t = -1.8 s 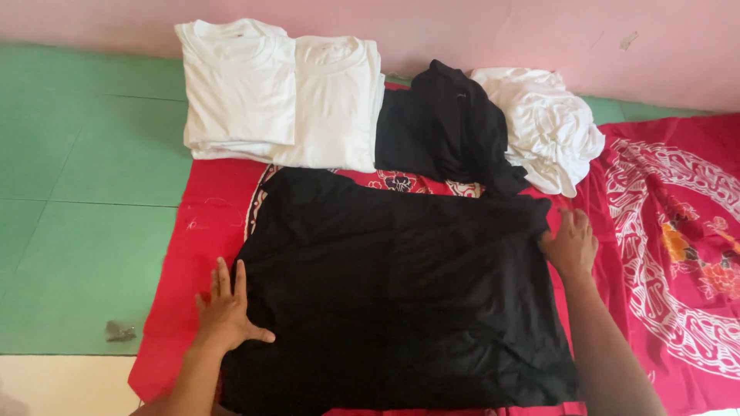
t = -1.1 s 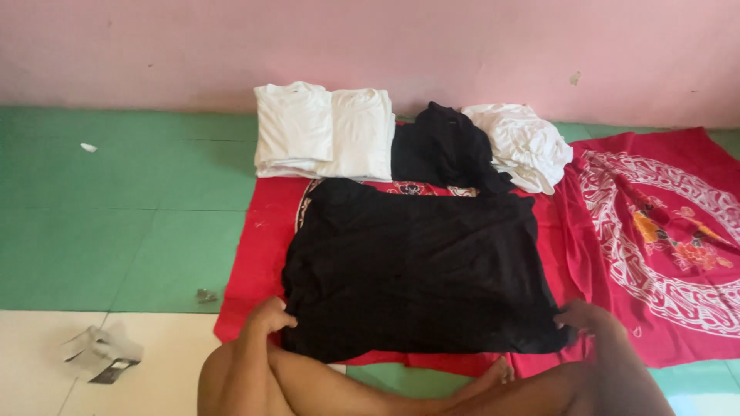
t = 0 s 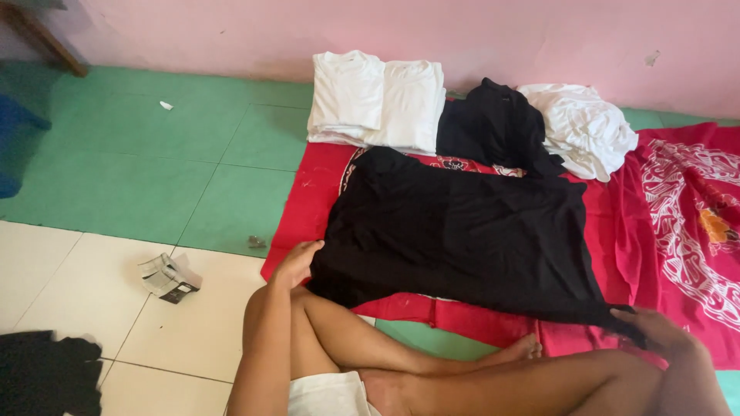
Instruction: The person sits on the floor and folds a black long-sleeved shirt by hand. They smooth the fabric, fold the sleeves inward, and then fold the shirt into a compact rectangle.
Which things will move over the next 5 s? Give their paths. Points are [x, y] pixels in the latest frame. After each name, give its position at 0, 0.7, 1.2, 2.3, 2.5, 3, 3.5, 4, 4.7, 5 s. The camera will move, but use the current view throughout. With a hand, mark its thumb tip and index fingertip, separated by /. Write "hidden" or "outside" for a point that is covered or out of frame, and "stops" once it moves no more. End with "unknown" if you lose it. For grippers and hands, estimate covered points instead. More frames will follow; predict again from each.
black shirt: [462, 243] [461, 246] [461, 244] [458, 249] [455, 245] [461, 223] [457, 223] [455, 225] [457, 223] [454, 229]
left hand: [324, 240]/[331, 247] [331, 287]/[328, 287] [353, 282]/[324, 287] [319, 322]/[323, 296] [310, 292]/[300, 287] [332, 207]/[339, 210] [342, 233]/[332, 234] [327, 242]/[322, 244] [312, 235]/[308, 237] [315, 249]/[314, 251]
right hand: [610, 310]/[603, 315] [605, 317]/[603, 317] [623, 334]/[595, 321] [617, 348]/[612, 325] [606, 314]/[603, 317] [613, 243]/[612, 254] [577, 268]/[586, 269] [601, 282]/[606, 289] [621, 287]/[620, 295] [603, 310]/[604, 309]

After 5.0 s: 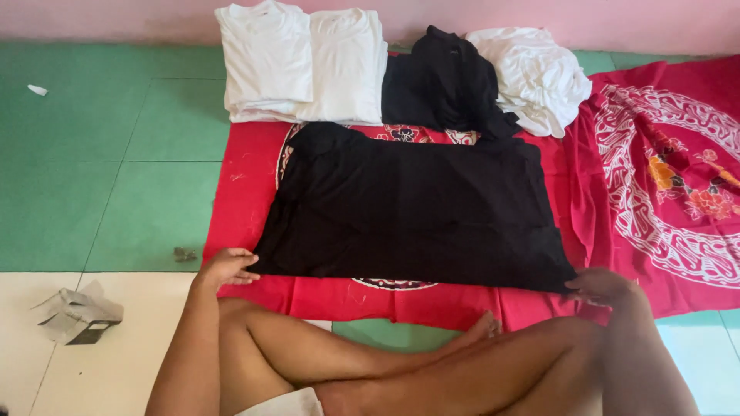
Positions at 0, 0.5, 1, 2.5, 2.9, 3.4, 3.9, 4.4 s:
left hand: [257, 256]/[256, 258] [252, 254]/[249, 257] [262, 257]/[251, 259] [287, 217]/[283, 220] [276, 210]/[281, 218] [285, 215]/[281, 211] [287, 224]/[285, 226] [301, 209]/[311, 220]
right hand: [563, 281]/[564, 279] [574, 282]/[589, 287] [585, 282]/[588, 282] [321, 269]/[318, 268] [367, 196]/[365, 194] [329, 233]/[329, 231] [323, 203]/[323, 178] [339, 185]/[345, 178]

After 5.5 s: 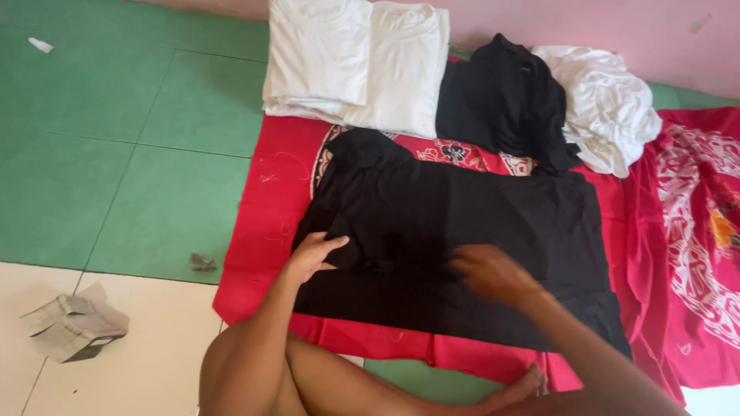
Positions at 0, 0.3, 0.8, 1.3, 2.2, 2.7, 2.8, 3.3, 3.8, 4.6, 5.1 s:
black shirt: [457, 251] [457, 254] [464, 258] [468, 258] [467, 258] [462, 257] [465, 254] [453, 245] [459, 247] [464, 249] [470, 257]
left hand: [352, 236]/[343, 236] [348, 253]/[346, 238] [346, 279]/[332, 262] [341, 283]/[317, 268] [321, 281]/[297, 269] [357, 302]/[346, 241] [360, 304]/[342, 237] [353, 299]/[345, 235] [327, 234]/[324, 229] [364, 289]/[361, 247] [303, 302]/[283, 312]
right hand: [464, 279]/[450, 264] [571, 302]/[561, 275] [574, 302]/[571, 276] [533, 284]/[528, 265] [396, 302]/[403, 281] [468, 325]/[470, 279] [504, 329]/[508, 280] [588, 296]/[586, 281] [597, 302]/[599, 289] [599, 270]/[607, 272] [590, 310]/[606, 313]

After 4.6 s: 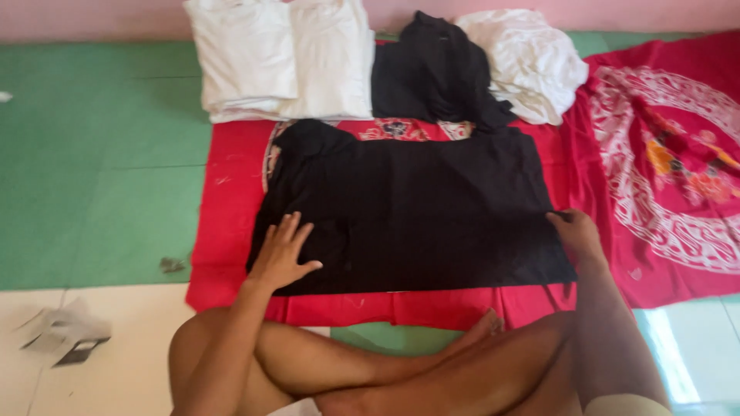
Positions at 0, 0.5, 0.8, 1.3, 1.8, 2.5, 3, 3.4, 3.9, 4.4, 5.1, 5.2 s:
left hand: [318, 264]/[310, 227] [265, 286]/[249, 298] [263, 281]/[251, 290] [251, 274]/[248, 279] [236, 286]/[234, 289] [256, 253]/[245, 257] [310, 285]/[291, 227] [311, 291]/[285, 225] [278, 223]/[263, 210] [270, 204]/[271, 206] [262, 202]/[266, 205] [264, 201]/[265, 201]
right hand: [543, 214]/[554, 215] [543, 254]/[560, 255] [557, 262]/[560, 261] [570, 263]/[571, 255] [589, 273]/[594, 270] [558, 238]/[560, 226] [551, 229]/[548, 224] [454, 267]/[447, 225] [503, 233]/[524, 204] [498, 189]/[511, 162] [478, 154]/[482, 135] [480, 155]/[484, 136]

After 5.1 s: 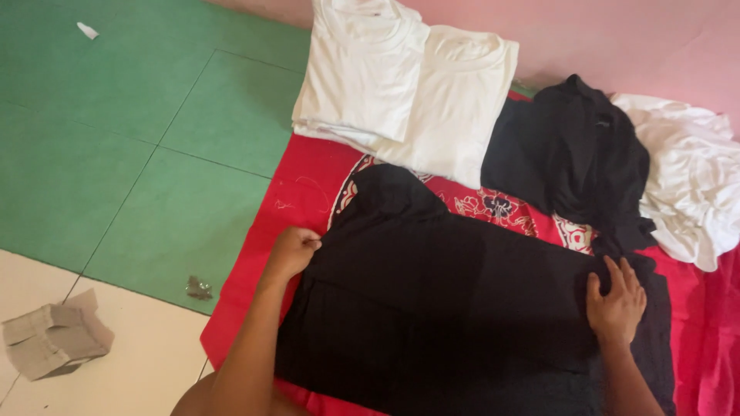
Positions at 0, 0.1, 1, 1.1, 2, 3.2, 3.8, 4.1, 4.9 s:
black shirt: [474, 324] [476, 324] [474, 321] [475, 320] [470, 306] [469, 328] [482, 355] [495, 387] [476, 388]
left hand: [318, 244]/[321, 248] [322, 244]/[322, 244] [325, 243]/[313, 232] [326, 244]/[317, 238] [320, 235]/[316, 231] [371, 266]/[374, 229] [369, 256]/[358, 231] [360, 279]/[360, 236] [321, 385]/[293, 386]
right hand: [594, 277]/[608, 257] [595, 279]/[608, 258] [596, 279]/[608, 259] [596, 279]/[608, 258] [397, 201]/[392, 181] [602, 289]/[590, 248] [630, 326]/[626, 314] [653, 375]/[653, 362] outside

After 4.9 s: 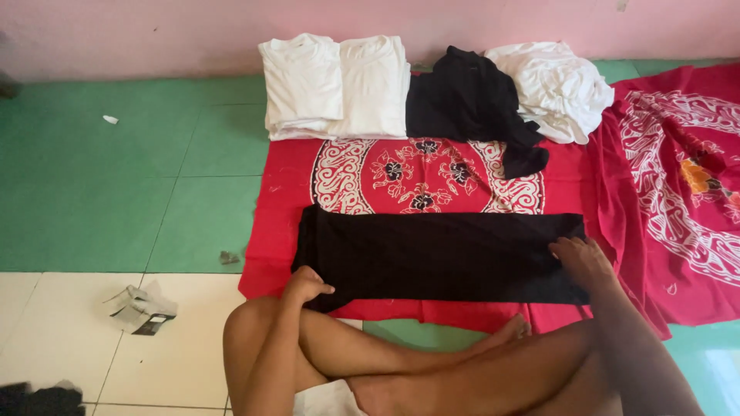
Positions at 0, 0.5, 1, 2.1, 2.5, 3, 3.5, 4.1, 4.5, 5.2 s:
black shirt: [439, 257] [445, 261] [440, 258] [440, 255] [436, 261] [436, 256] [432, 256] [423, 250] [433, 253] [442, 257]
left hand: [333, 291]/[312, 288] [316, 274]/[301, 271] [307, 232]/[298, 226] [314, 207]/[309, 212] [293, 221]/[291, 225] [305, 215]/[299, 217] [306, 219]/[296, 214] [348, 244]/[333, 215] [320, 223]/[302, 210] [298, 238]/[307, 233]
right hand: [560, 255]/[552, 251] [587, 254]/[594, 254] [604, 263]/[599, 266] [570, 222]/[587, 224] [583, 220]/[594, 223] [580, 226]/[590, 231] [576, 227]/[587, 233] [535, 217]/[551, 197] [539, 240]/[564, 211] [336, 316]/[321, 283]

